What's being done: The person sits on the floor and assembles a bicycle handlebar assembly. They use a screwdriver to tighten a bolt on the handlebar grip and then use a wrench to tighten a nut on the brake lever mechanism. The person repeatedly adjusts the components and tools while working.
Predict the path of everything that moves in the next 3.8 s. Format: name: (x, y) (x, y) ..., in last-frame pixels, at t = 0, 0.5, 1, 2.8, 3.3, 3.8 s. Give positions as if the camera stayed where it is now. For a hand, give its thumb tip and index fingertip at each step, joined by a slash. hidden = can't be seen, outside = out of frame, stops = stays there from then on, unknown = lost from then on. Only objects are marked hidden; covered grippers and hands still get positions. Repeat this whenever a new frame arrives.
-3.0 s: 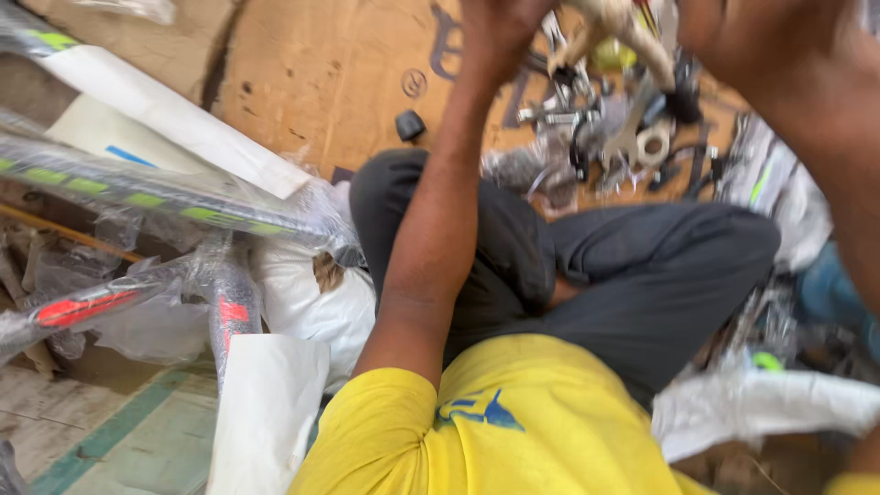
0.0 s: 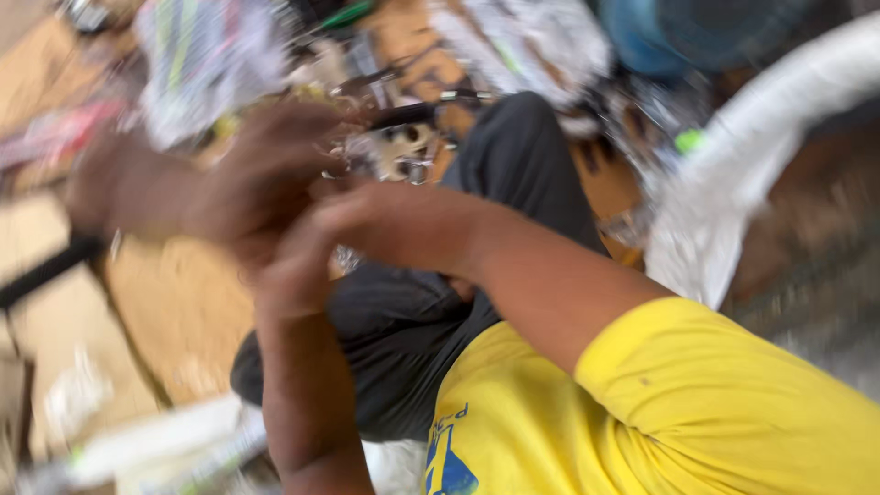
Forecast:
paper-wrapped handlebar with black grips: (234, 186) hidden hidden (285, 125) stops

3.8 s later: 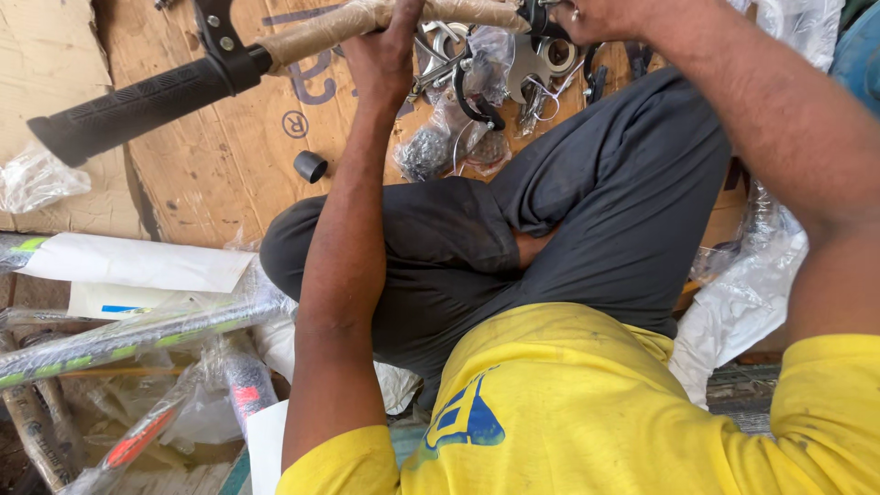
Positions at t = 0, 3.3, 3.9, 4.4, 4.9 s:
paper-wrapped handlebar with black grips: (413, 8) (331, 26) (360, 45) (370, 59) hidden
left hand: outside/(405, 14) (383, 8)/(383, 28) (322, 33)/outside (339, 40)/(374, 24) unknown
right hand: (558, 24)/(559, 4) (522, 57)/(528, 39) (485, 85)/(489, 34) (465, 95)/(463, 72) unknown

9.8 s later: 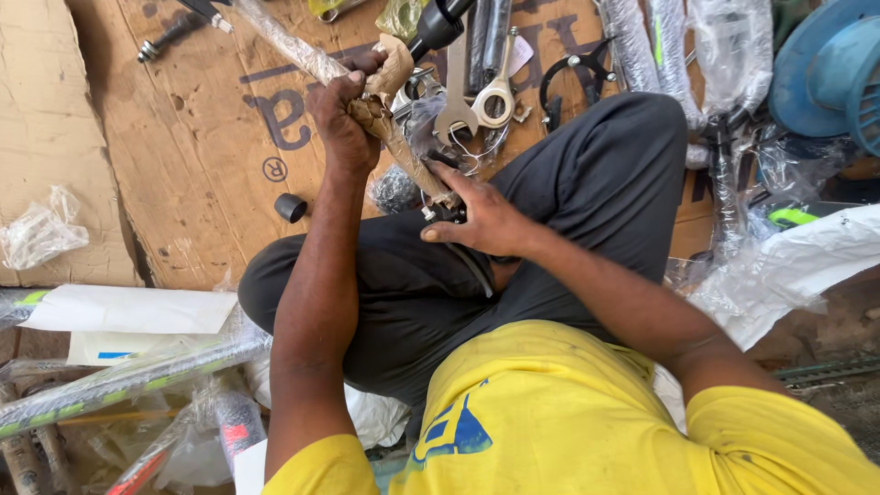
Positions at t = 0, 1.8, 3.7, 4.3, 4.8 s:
paper-wrapped handlebar with black grips: hidden hidden (284, 78) (322, 86) (346, 87)
left hand: (348, 79)/(368, 63) (411, 105)/(399, 98) (221, 82)/(274, 22) (274, 59)/(350, 32) (320, 50)/(382, 36)

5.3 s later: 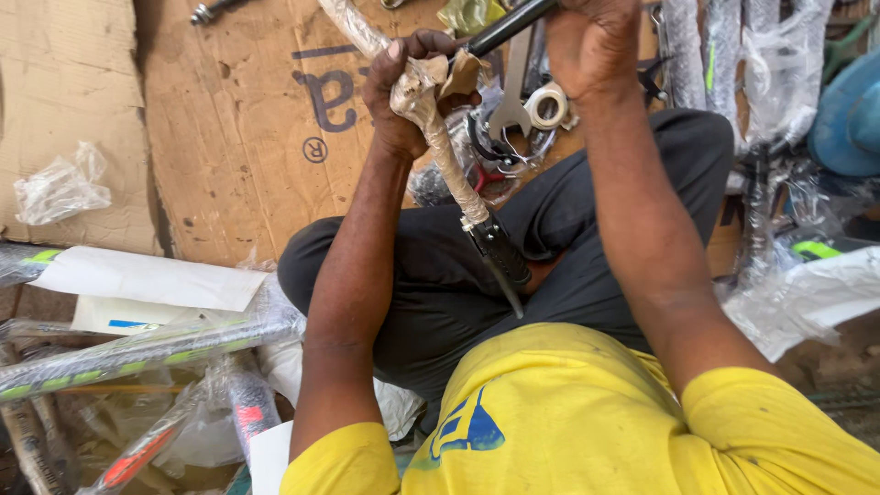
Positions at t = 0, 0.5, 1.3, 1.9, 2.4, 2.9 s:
black brake caliper: (484, 143) (484, 143) (484, 143) (478, 108) (462, 92) (445, 102)
left hand: (388, 53)/(451, 46) (401, 61)/(441, 22) (359, 26)/(385, 22) (484, 131)/(448, 127) (440, 102)/(434, 93) (421, 80)/(414, 83)
right hand: (548, 1)/outside (492, 95)/(496, 56) unknown

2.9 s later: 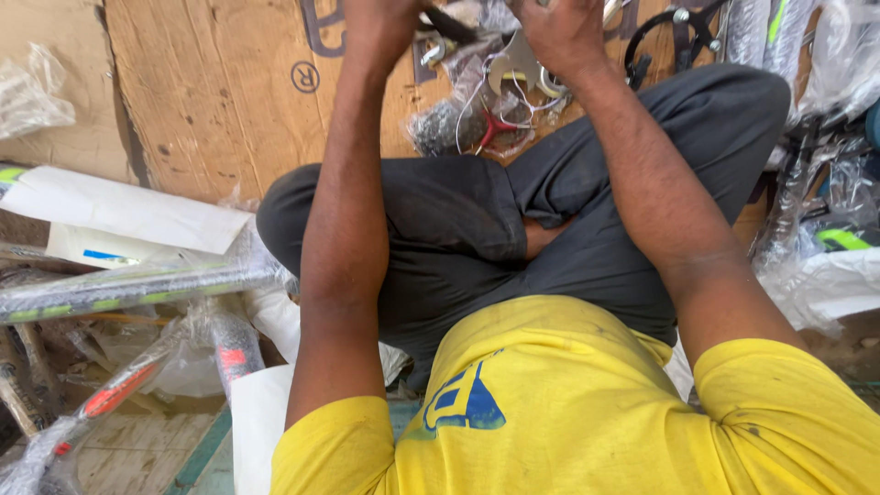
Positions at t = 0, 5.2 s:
black brake caliper: (451, 22) (578, 60)
left hand: outside outside/(496, 26)

